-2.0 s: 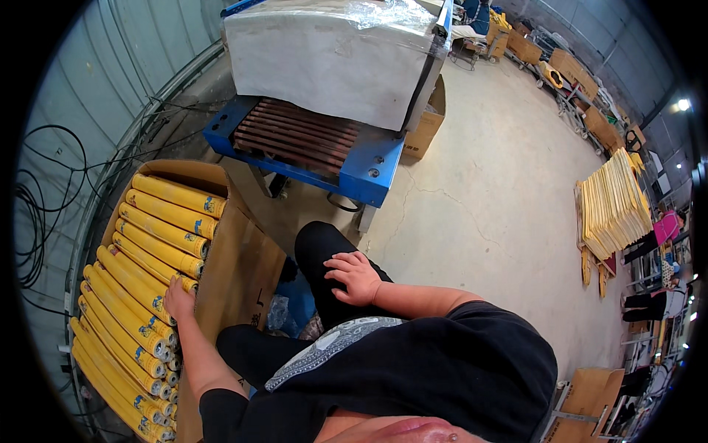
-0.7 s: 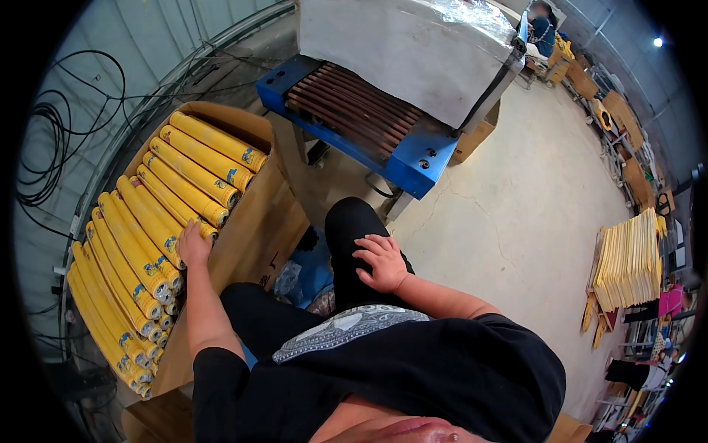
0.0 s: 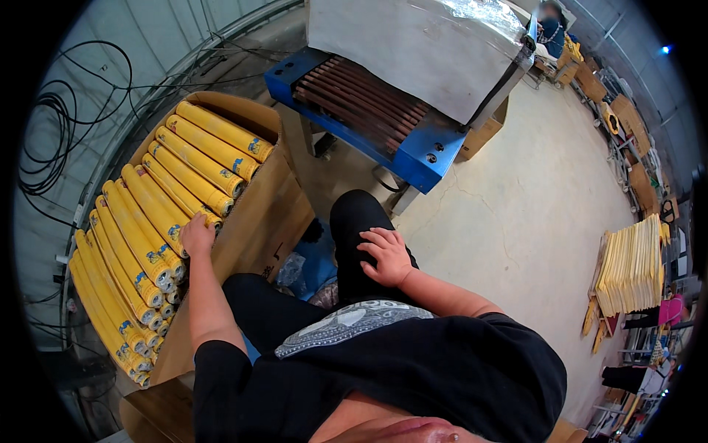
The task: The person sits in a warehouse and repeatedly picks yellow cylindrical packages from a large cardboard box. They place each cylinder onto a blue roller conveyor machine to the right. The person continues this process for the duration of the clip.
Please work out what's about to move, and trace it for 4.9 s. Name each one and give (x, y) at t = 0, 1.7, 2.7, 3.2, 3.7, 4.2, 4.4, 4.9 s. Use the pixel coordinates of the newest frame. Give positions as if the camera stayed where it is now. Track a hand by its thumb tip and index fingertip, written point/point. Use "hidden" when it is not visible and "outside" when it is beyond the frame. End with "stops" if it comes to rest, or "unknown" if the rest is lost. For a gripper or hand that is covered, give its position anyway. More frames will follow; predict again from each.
yellow wrapped roll: hidden hidden (375, 110) (345, 161) (205, 180) (138, 211) (142, 216) (142, 216)
left hand: (210, 225)/(203, 217) (206, 227)/(200, 219) (200, 225)/(192, 213) (308, 205)/(292, 187) (242, 212)/(210, 201) (163, 230)/(147, 219) (179, 221)/(160, 210) (229, 209)/(231, 216)

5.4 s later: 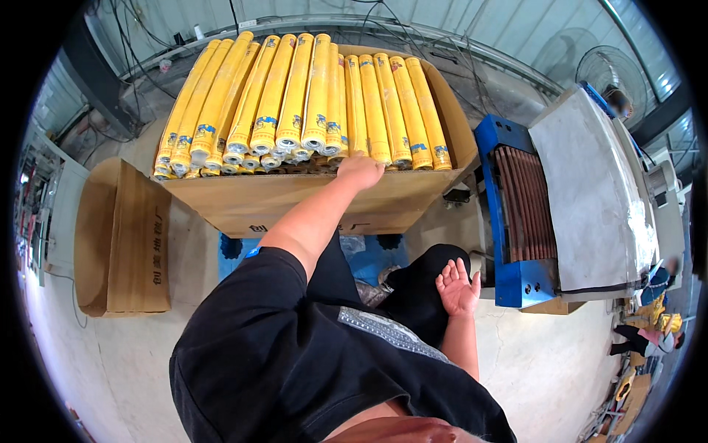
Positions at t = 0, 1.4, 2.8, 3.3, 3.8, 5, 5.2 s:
yellow wrapped roll: hidden hidden (523, 225) (447, 214) (263, 71) (232, 93) (232, 93)
left hand: (380, 164)/(371, 169) (377, 160)/(364, 166) (375, 161)/(366, 160) (436, 252)/(428, 218) (262, 95)/(241, 76) (370, 164)/(360, 172) (373, 166)/(363, 173)
right hand: (479, 271)/(460, 260) (476, 271)/(457, 259) (524, 226)/(514, 216) (387, 268)/(397, 250) (394, 276)/(388, 269) stops

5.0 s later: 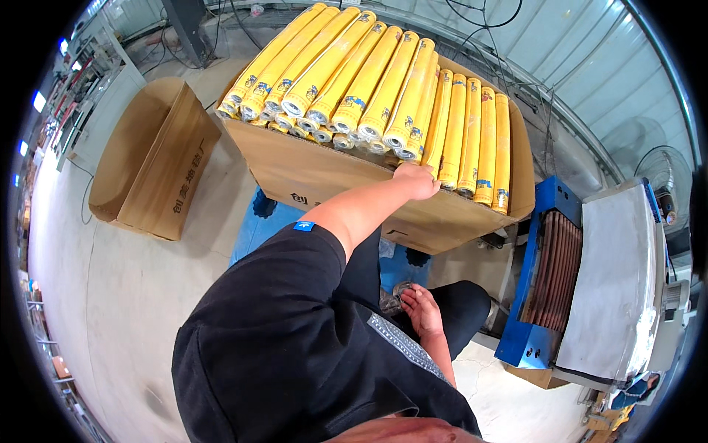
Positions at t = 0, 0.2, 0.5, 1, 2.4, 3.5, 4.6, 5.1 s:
left hand: (437, 182)/(424, 185) (439, 185)/(426, 187) (429, 178)/(422, 171) stops

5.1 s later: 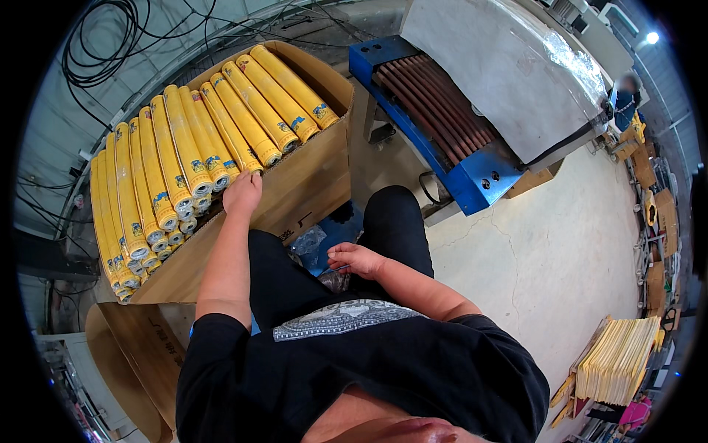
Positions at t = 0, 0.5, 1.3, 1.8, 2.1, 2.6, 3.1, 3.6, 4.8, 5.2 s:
yellow wrapped roll: hidden (454, 118) (454, 118) (359, 182) (324, 175) (186, 143) (132, 167) (132, 165) (145, 161) (145, 161)
yellow wrapped roll: hidden hidden hidden hidden hidden (435, 124) (435, 124) (435, 124) (190, 107) (155, 143)
left hand: (254, 173)/(249, 175) (255, 174)/(248, 175) (255, 174)/(248, 176) (357, 202)/(336, 181) (350, 196)/(325, 154) (225, 171)/(189, 145) (147, 192)/(135, 176) (143, 198)/(133, 194) (209, 149)/(170, 129) (168, 175)/(163, 159)
right hand: (330, 255)/(327, 255) (330, 254)/(327, 255) (442, 140)/(419, 137) (327, 251)/(337, 235) (317, 249)/(324, 222) (324, 255)/(320, 221) (359, 249)/(357, 233) (432, 139)/(413, 145) (341, 255)/(340, 236) (342, 260)/(340, 247)

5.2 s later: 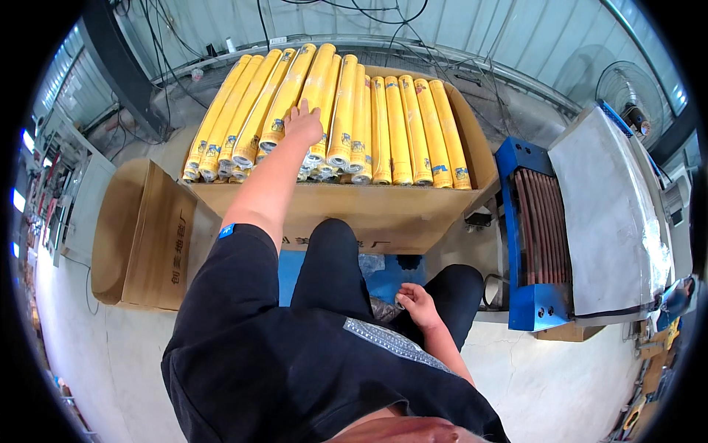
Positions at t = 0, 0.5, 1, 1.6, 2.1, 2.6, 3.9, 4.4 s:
left hand: (312, 125)/(315, 109) (395, 199)/(396, 183) (385, 204)/(392, 188) (381, 206)/(389, 188) (378, 207)/(386, 185) (374, 203)/(382, 181) stops
right hand: (398, 298)/(402, 286) (394, 300)/(397, 290) (391, 300)/(395, 290) (388, 300)/(394, 291) (382, 296)/(388, 288) stops

